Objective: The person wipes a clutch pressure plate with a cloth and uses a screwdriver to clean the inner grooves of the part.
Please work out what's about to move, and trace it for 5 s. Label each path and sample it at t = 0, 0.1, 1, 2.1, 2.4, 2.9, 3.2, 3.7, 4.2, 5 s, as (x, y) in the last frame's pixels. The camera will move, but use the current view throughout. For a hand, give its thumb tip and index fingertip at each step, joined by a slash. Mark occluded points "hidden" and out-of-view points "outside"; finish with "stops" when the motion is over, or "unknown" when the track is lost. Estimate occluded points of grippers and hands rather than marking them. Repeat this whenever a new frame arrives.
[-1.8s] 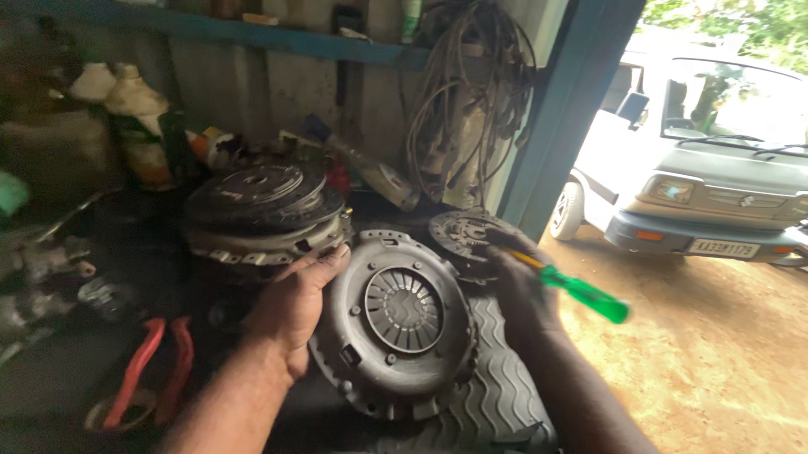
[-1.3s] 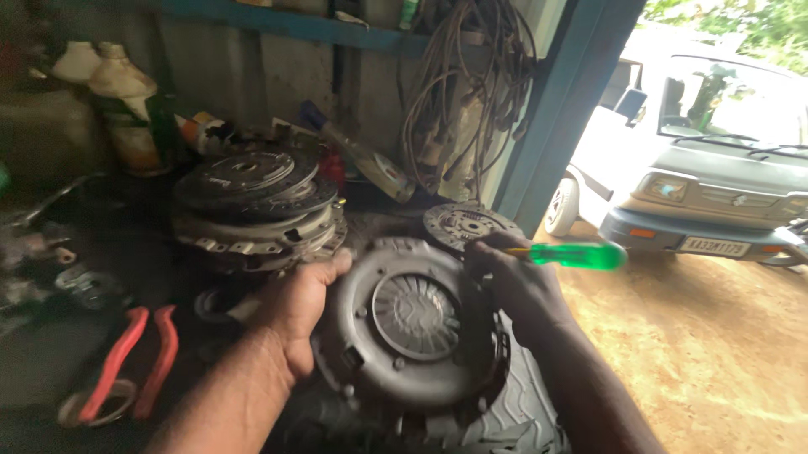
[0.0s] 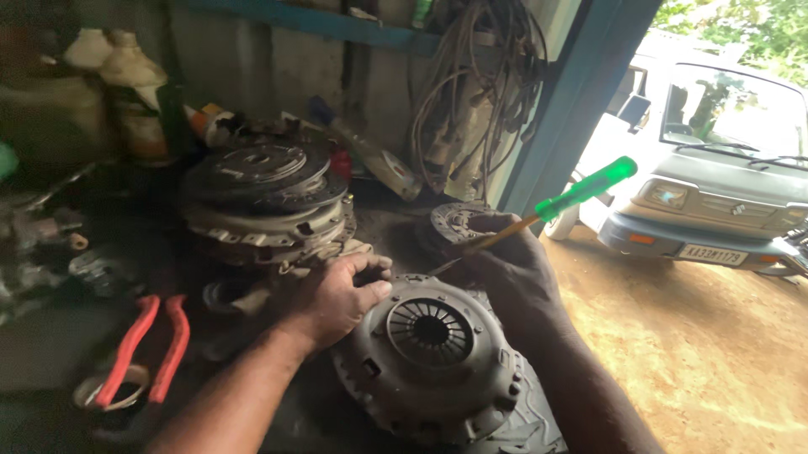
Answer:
green-handled screwdriver: (543, 212) (531, 211) (467, 189) (481, 195) (486, 190) (497, 190) (512, 192) (557, 223) (536, 225) (542, 218)
right hand: (472, 253)/(470, 232) (459, 254)/(460, 230) (426, 251)/(434, 242) (426, 241)/(438, 237) (429, 236)/(438, 234) (449, 245)/(460, 240) (457, 240)/(472, 233) (496, 276)/(506, 268) (467, 265)/(480, 268) (484, 265)/(498, 261)

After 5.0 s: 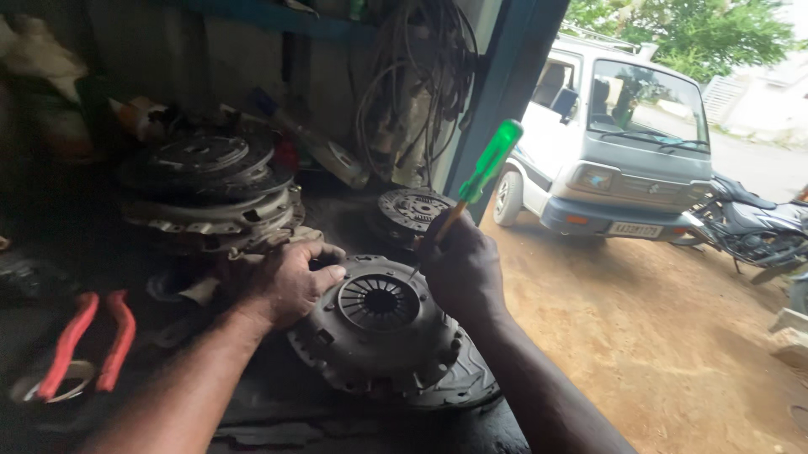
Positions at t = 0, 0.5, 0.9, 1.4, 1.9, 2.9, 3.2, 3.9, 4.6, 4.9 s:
grey metal clutch pressure plate: (377, 318) (377, 321) (375, 319) (377, 317) (380, 313) (386, 308) (387, 314) (394, 335) (397, 296) (379, 316)
green-handled screwdriver: (468, 195) (457, 194) (487, 208) (486, 232) (485, 202) (363, 253) stops
dirty beige cloth: (280, 242) (280, 242) (280, 242) (280, 242) (280, 242) (280, 242) (322, 243) (420, 277) (460, 343) (289, 303)
left hand: (341, 274)/(338, 259) (341, 278)/(337, 261) (340, 275)/(337, 262) (345, 273)/(342, 254) (344, 269)/(340, 256) (282, 217)/(282, 213) (310, 255)/(306, 220) (400, 279)/(399, 246) (430, 349)/(436, 325) (274, 303)/(279, 288)
right hand: (423, 241)/(435, 237) (418, 239)/(433, 233) (431, 249)/(443, 251) (399, 263)/(402, 255) (419, 250)/(418, 245) (436, 251)/(443, 234) (437, 254)/(437, 245) (436, 262)/(439, 259) (442, 264)/(443, 254) (440, 261)/(438, 252)

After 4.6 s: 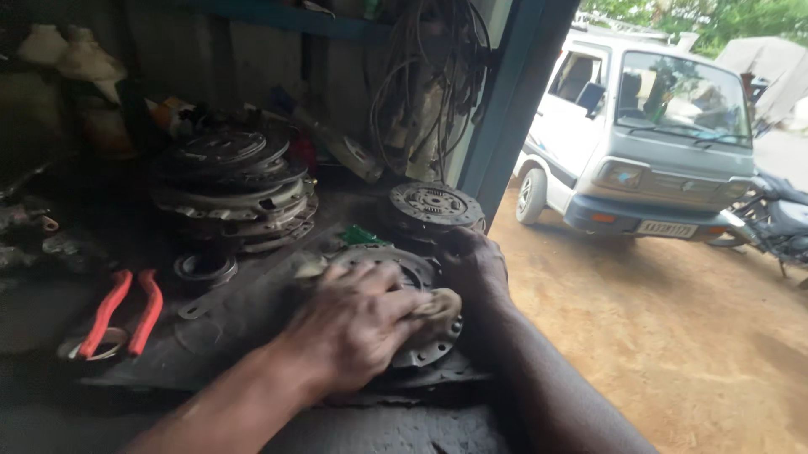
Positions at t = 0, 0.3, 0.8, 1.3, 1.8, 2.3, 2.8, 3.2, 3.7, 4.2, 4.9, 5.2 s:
grey metal clutch pressure plate: (398, 277) (379, 296) (377, 302) (382, 302) (392, 311) (401, 319) (398, 300) (398, 292) (383, 299) (385, 301) (378, 295) (394, 302)
dirty beige cloth: (432, 313) (275, 269) (353, 237) (339, 277) (414, 248) (451, 253) (402, 316) (379, 312) (323, 241) (313, 308) (353, 350) (372, 324)
left hand: (417, 324)/(425, 303) (270, 277)/(275, 263) (355, 251)/(358, 237) (327, 281)/(330, 272) (411, 262)/(414, 256) (450, 264)/(446, 258) (389, 330)/(390, 321) (384, 316)/(397, 316) (328, 239)/(316, 235) (327, 340)/(331, 322) (333, 387)/(342, 369) (348, 293)/(361, 277)
right hand: (442, 246)/(444, 238) (439, 244)/(439, 235) (428, 246)/(431, 239) (430, 249)/(433, 240) (432, 245)/(434, 233) (454, 231)/(455, 224) (446, 239)/(454, 229) (438, 242)/(443, 233) (432, 245)/(439, 233) (432, 248)/(440, 237) (435, 246)/(443, 233) (457, 220)/(451, 214)

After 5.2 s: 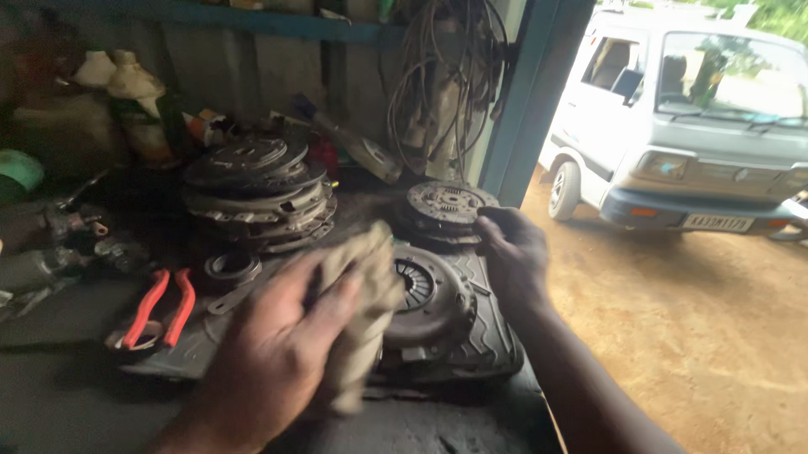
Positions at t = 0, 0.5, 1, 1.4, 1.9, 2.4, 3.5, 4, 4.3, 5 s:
grey metal clutch pressure plate: (414, 296) (405, 283) (402, 292) (398, 287) (396, 293) (398, 289) (391, 301) (394, 319) (427, 290) (383, 282)
dirty beige cloth: (360, 309) (428, 307) (432, 289) (482, 237) (407, 227) (442, 250) hidden (394, 232) (377, 239) (379, 289)
left hand: (363, 285)/(377, 270) (400, 254)/(360, 225) (391, 272)/(356, 234) (384, 267)/(360, 234) (370, 254)/(357, 234) (365, 250)/(356, 235) (317, 213)/(335, 210) (296, 208)/(328, 210) (301, 206)/(332, 211) (350, 224)/(358, 231)
right hand: (477, 213)/(472, 208) (443, 336)/(435, 315) (455, 309)/(442, 286) (505, 282)/(491, 257) (407, 230)/(396, 223) (444, 249)/(447, 250) (341, 245)/(336, 241) (317, 276)/(322, 270) (316, 308)/(309, 298) (407, 316)/(377, 286)

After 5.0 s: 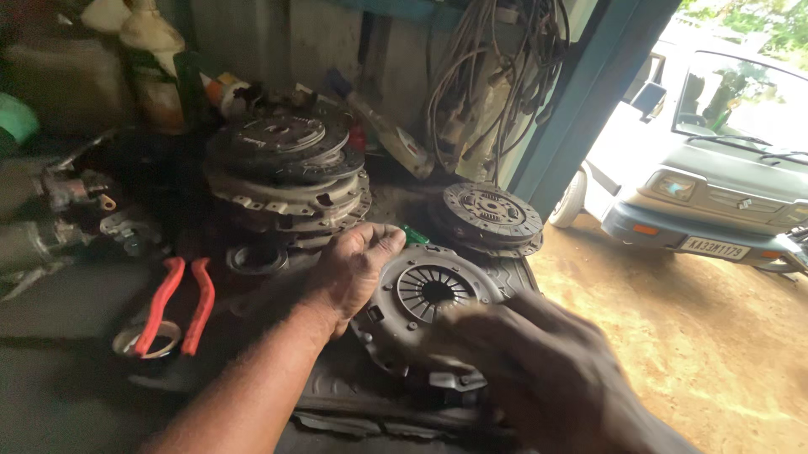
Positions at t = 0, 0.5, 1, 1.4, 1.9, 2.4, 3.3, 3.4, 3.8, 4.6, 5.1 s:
grey metal clutch pressure plate: (427, 304) (424, 303) (427, 340) (425, 312) (443, 312) (440, 308) (432, 306) (433, 309) (430, 311) (422, 349) (429, 313)
dirty beige cloth: (452, 328) (446, 343) (499, 359) (502, 340) (498, 319) (660, 270) (498, 300) (494, 307) (512, 326) (458, 282) (490, 295)
left hand: (397, 237)/(401, 243) (372, 214)/(391, 231) (373, 209)/(395, 229) (407, 248)/(397, 234) (417, 266)/(406, 238) (419, 268)/(408, 235) (414, 267)/(404, 236) (415, 269)/(405, 236) (411, 270)/(404, 241) (406, 258)/(404, 242) (397, 264)/(401, 242)
right hand: (482, 362)/(453, 327) (488, 404)/(454, 344) (398, 301)/(377, 286) (453, 276)/(435, 261) (511, 355)/(495, 338) (687, 220)/(703, 198) (504, 347)/(499, 329) (493, 360)/(484, 333) (495, 359)/(486, 310) (422, 334)/(414, 293) (473, 346)/(468, 305)

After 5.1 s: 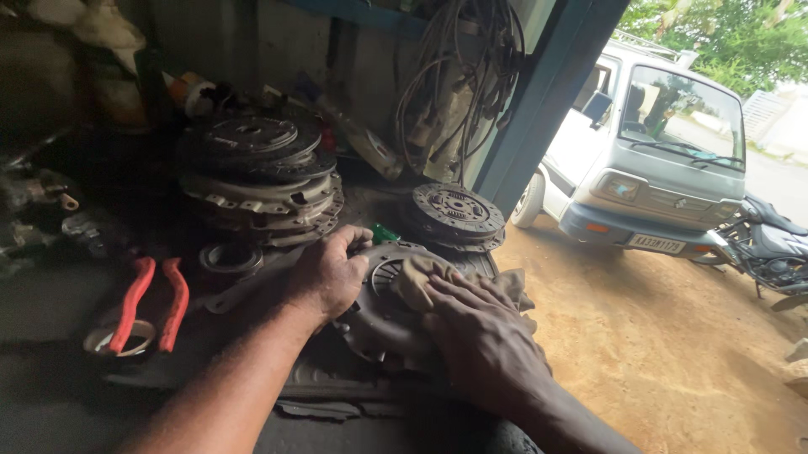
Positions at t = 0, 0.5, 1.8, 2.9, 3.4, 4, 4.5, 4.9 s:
grey metal clutch pressure plate: (394, 303) (365, 319) (399, 305) (400, 301) (411, 284) (385, 268) (412, 269) (417, 266)
dirty beige cloth: (448, 280) (445, 284) (431, 275) (474, 303) (440, 310) (419, 302) (439, 294) (447, 300)
left hand: (363, 257)/(366, 237) (358, 252)/(359, 232) (357, 257)/(365, 237) (351, 239)/(359, 226) (351, 227)/(362, 222) (355, 218)/(365, 226) (333, 208)/(349, 216) (331, 205)/(349, 214)
right hand: (433, 326)/(429, 291) (357, 331)/(359, 296) (426, 307)/(411, 261) (473, 321)/(455, 296) (326, 412)/(331, 298) (423, 425)/(396, 325) (327, 416)/(316, 291) (309, 430)/(294, 291)

